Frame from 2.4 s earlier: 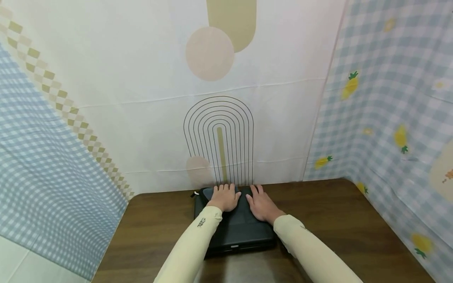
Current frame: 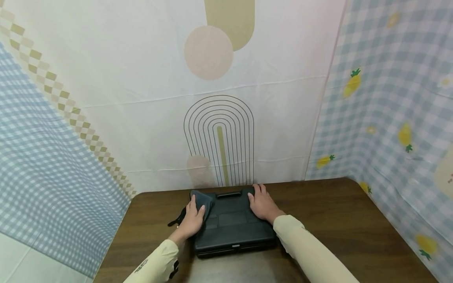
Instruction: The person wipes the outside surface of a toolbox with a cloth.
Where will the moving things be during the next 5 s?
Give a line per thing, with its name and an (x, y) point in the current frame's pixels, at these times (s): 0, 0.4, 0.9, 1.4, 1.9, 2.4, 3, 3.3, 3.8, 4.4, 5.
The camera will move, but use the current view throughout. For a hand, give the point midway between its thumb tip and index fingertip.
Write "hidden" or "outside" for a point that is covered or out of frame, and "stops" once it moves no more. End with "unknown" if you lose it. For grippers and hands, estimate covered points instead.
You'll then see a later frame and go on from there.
dark grey-blue cloth: (200, 206) (198, 220) (198, 231) (199, 234) (217, 231) (230, 229) (208, 231) (203, 233) hidden hidden (209, 197)
left hand: (201, 200) (201, 213) (205, 228) (211, 240) (235, 239) (250, 238) (226, 239) (218, 238) unknown

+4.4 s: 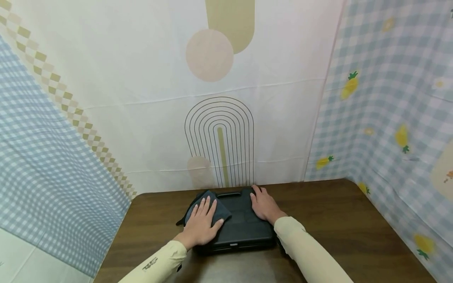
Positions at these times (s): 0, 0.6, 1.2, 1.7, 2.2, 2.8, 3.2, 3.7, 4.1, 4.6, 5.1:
dark grey-blue cloth: hidden (209, 197) (212, 197) (218, 198) (220, 199) (222, 218) (224, 236) (222, 235) (213, 233) (200, 233) (198, 223)

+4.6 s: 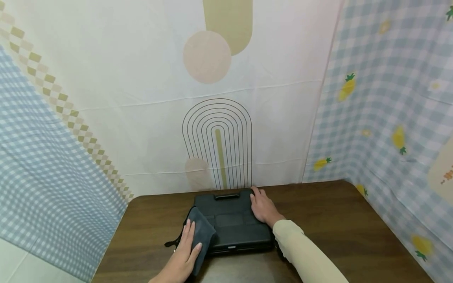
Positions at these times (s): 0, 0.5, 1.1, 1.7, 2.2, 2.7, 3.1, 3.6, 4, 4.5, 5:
dark grey-blue cloth: (198, 236) (196, 226) (201, 202) (207, 196) (224, 197) (227, 198) (227, 198) (214, 199) (208, 199) (206, 200) (203, 212)
left hand: (201, 230) (196, 215) (200, 191) (208, 188) (238, 191) (242, 192) (240, 193) (225, 194) (213, 193) (205, 194) unknown

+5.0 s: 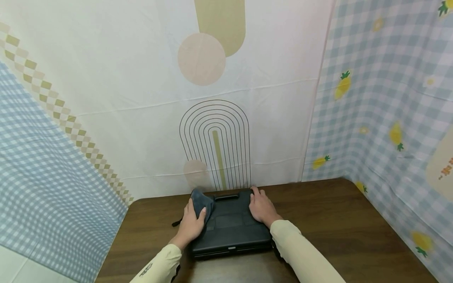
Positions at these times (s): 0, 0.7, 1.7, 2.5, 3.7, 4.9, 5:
dark grey-blue cloth: (202, 213) (198, 231) (205, 236) (228, 233) (222, 206) (219, 202) (216, 200)

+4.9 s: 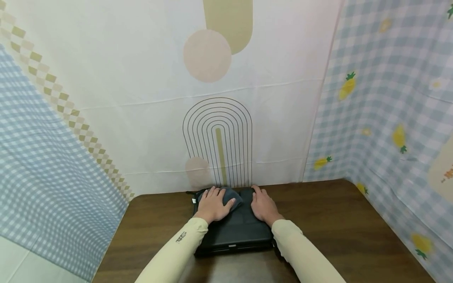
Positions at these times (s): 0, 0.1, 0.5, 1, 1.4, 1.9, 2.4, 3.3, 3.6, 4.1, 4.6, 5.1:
dark grey-blue cloth: (219, 200) (217, 198) (207, 199) (204, 200) (201, 213) (202, 234) (204, 234) (188, 231) (167, 240) (160, 243) stops
left hand: (231, 194) (228, 193) (211, 191) (204, 194) (202, 208) (211, 234) (219, 239) (193, 228) (169, 234) (159, 238) stops
right hand: (253, 189) (254, 189) (253, 189) (253, 189) (254, 189) (253, 189) (254, 189) (251, 188) (256, 189) (245, 190) (233, 191) (235, 192)

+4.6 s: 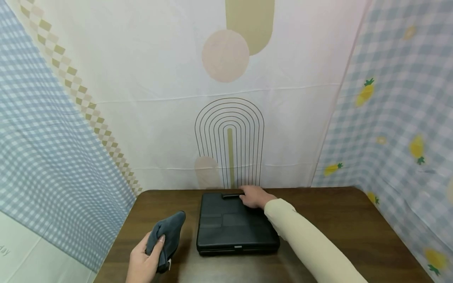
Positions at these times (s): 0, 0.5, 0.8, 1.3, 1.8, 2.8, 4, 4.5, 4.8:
right hand: (240, 192) (242, 193) (244, 194) (249, 194) (242, 193) (243, 232) (245, 255) (240, 244) (248, 217)

